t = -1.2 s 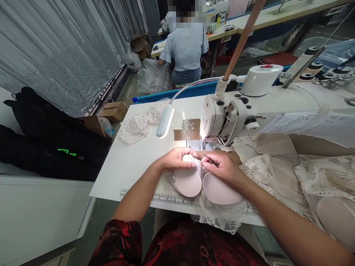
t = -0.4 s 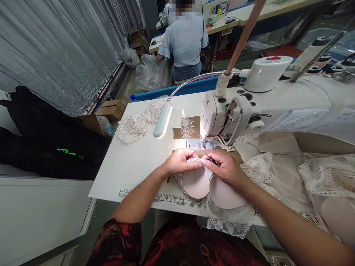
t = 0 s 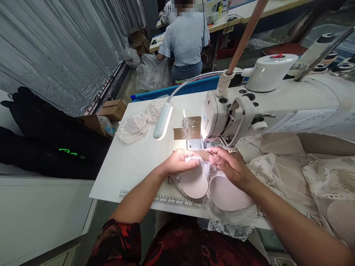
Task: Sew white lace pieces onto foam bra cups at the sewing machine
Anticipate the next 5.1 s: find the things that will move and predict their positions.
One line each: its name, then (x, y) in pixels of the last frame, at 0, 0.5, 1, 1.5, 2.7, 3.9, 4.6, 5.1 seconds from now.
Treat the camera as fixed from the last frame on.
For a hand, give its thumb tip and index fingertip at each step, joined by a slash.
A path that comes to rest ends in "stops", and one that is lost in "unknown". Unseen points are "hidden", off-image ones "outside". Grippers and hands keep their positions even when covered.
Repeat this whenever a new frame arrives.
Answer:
pale pink foam bra with white lace: (211, 188) (209, 187) (209, 188) (208, 190) (124, 125) (177, 137) stops
small dark thread snips: (214, 163) (212, 165) (211, 165) (211, 158) hidden outside outside outside
pale pink foam bra with white lace: (334, 199) (334, 199) (334, 199) (334, 199) hidden outside outside (330, 183)
left hand: (202, 163)/(204, 162) (203, 166)/(204, 163) (204, 168)/(201, 167) (199, 156)/(201, 161) (118, 130)/(120, 123) outside outside (291, 127)/(278, 124)
right hand: (212, 157)/(204, 152) (205, 166)/(201, 163) (205, 167)/(203, 164) (208, 160)/(208, 160) (162, 138)/(153, 130) outside outside outside

